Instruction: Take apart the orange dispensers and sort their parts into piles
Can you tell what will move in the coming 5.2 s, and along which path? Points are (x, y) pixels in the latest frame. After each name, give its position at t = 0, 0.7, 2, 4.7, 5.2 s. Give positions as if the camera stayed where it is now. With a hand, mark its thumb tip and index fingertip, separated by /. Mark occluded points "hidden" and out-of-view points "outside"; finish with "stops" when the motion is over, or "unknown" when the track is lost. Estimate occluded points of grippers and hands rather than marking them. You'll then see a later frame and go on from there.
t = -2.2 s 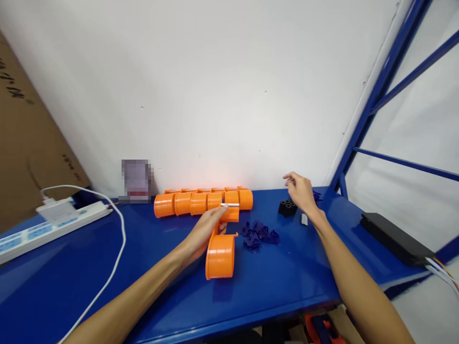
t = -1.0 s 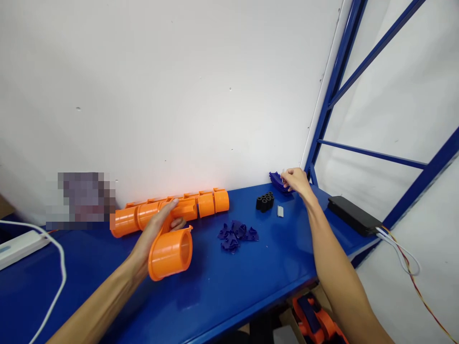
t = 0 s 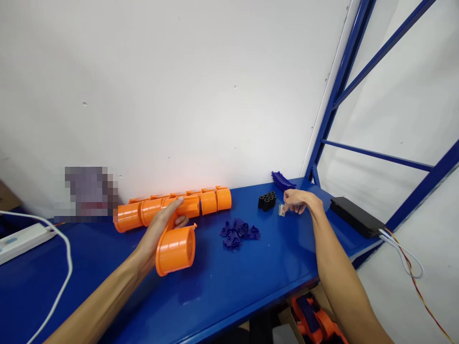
orange dispenser body: (176, 241) (177, 242) (242, 175) (234, 195) (234, 195)
right hand: (282, 212)/(286, 208) (283, 213)/(285, 208) (250, 175)/(254, 185) unknown

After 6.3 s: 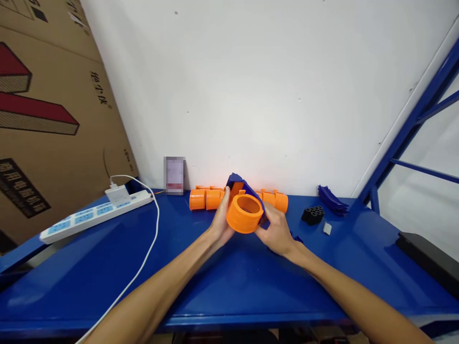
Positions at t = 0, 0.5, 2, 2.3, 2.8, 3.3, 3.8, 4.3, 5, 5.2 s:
orange dispenser body: (245, 210) (264, 245) (250, 235) (262, 244) (258, 241) (227, 230) (232, 229) (238, 237) (245, 240) (247, 241)
curved blue cover plate: (253, 194) hidden hidden (267, 219) (269, 216) (282, 216) (367, 192) (338, 195) stops
small blue side clip: (235, 180) (267, 205) (259, 199) (263, 203) (259, 199) (237, 182) (242, 189) (249, 195) (257, 198) (257, 198)
black roller: (285, 226) (255, 205) (251, 197) (254, 201) (252, 199) (229, 189) (234, 192) (241, 195) (248, 198) (249, 199)
small metal blade: (281, 223) (254, 200) hidden (252, 197) (250, 196) hidden hidden hidden hidden hidden
left hand: (230, 185)/(250, 193) (259, 207)/(261, 204) (251, 196)/(261, 201) (256, 200)/(258, 201) (258, 200)/(255, 201) (226, 184)/(244, 185) (232, 195)/(248, 200) (237, 197)/(253, 203) (244, 196)/(258, 206) (247, 194)/(259, 206)
right hand: (255, 223)/(253, 218) (261, 211)/(264, 211) (269, 206)/(270, 216) (262, 214)/(263, 220) (262, 209)/(264, 219) (274, 210)/(275, 210) (362, 198)/(362, 195) (340, 194)/(337, 197) (329, 200)/(341, 195) (327, 199)/(339, 194)

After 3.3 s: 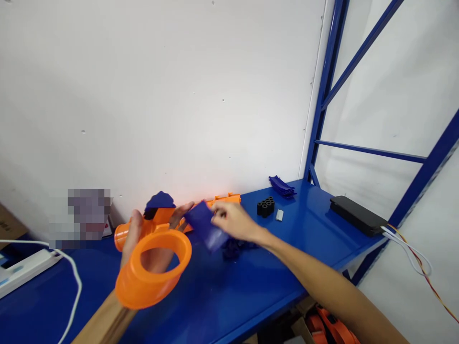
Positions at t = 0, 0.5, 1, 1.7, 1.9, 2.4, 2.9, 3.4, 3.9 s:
orange dispenser body: (153, 263) (172, 255) (177, 262) (184, 263) stops
curved blue cover plate: (206, 226) (297, 173) (279, 181) (279, 180) (278, 181) (277, 181) (282, 184) (278, 183) (276, 182)
small blue side clip: (161, 201) (179, 204) (186, 209) (193, 211) stops
black roller: (150, 212) (169, 211) (174, 213) (182, 214) stops
left hand: (141, 208)/(175, 201) (164, 215)/(190, 214) (171, 216)/(192, 216) (178, 213)/(195, 219) (179, 210)/(196, 219) (179, 211)/(196, 219) (180, 210)/(197, 216) (179, 212)/(197, 218) (181, 213)/(199, 220)
right hand: (216, 216)/(216, 216) (301, 177)/(302, 174) (286, 179)/(286, 181) (279, 186)/(288, 178) (278, 186)/(286, 179) (280, 181)/(289, 175) (292, 183)/(296, 190) (288, 186)/(289, 190) (294, 181)/(294, 188)

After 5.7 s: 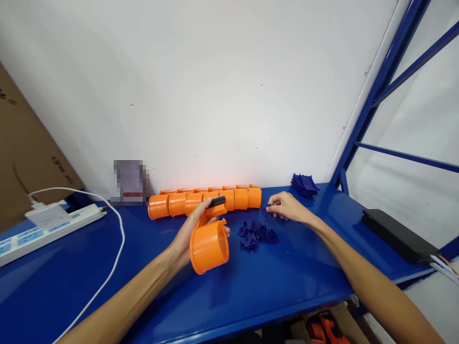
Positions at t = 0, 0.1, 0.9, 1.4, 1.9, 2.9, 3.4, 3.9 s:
orange dispenser body: (209, 242) (211, 245) (216, 247) (217, 248) (217, 252) (215, 281) (201, 242) (210, 251)
small blue side clip: (267, 210) (266, 221) hidden hidden hidden hidden hidden hidden
black roller: (217, 201) (221, 203) (267, 187) (304, 201) (296, 201) hidden hidden hidden
small metal blade: hidden hidden (222, 201) (224, 203) (225, 204) (248, 233) (291, 208) (302, 215)
left hand: (213, 200)/(216, 213) (215, 203)/(218, 216) (221, 202)/(222, 212) (222, 204)/(222, 215) (224, 205)/(222, 222) (250, 244)/(247, 245) (216, 198)/(207, 220) (228, 207)/(212, 222)
right hand: (266, 210)/(272, 214) (268, 220)/(273, 223) (268, 192)/(271, 191) (305, 207)/(304, 203) (308, 206)/(300, 199) (246, 248)/(260, 244) (294, 221)/(305, 221) (300, 215)/(307, 219)

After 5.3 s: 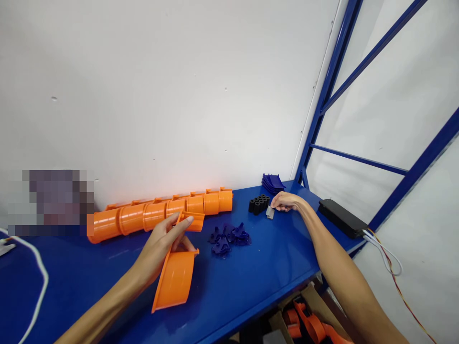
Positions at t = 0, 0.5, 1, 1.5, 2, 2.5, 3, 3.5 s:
orange dispenser body: (176, 269) (176, 270) (175, 271) (182, 263) (171, 247) (227, 170) (242, 192) (239, 197)
left hand: (198, 216)/(183, 229) (197, 216)/(183, 229) (198, 218)/(182, 230) (186, 210)/(181, 243) (160, 203)/(174, 227) (159, 200)/(176, 205) (170, 205)/(180, 208) (173, 205)/(184, 216)
right hand: (271, 209)/(273, 208) (275, 208)/(277, 206) (274, 209)/(276, 208) (271, 182)/(274, 184) (190, 248)/(197, 247) (244, 173)/(247, 176) (246, 188)/(247, 189) (244, 192)/(243, 190)

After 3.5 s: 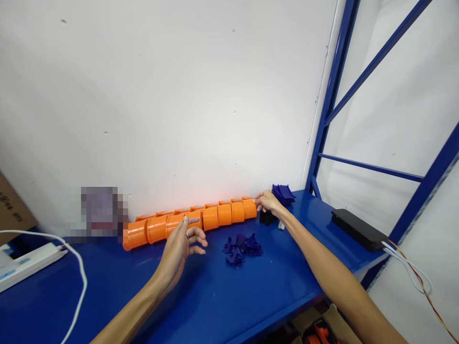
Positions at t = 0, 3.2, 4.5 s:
orange dispenser with blue cover: hidden (364, 280) (219, 302)
orange dispenser with blue cover: hidden outside (177, 214)
left hand: (193, 217)/(201, 227) (214, 238)/(218, 235) (164, 209)/(176, 201)
right hand: (254, 203)/(253, 201) (367, 284)/(341, 261) (206, 269)/(203, 252)

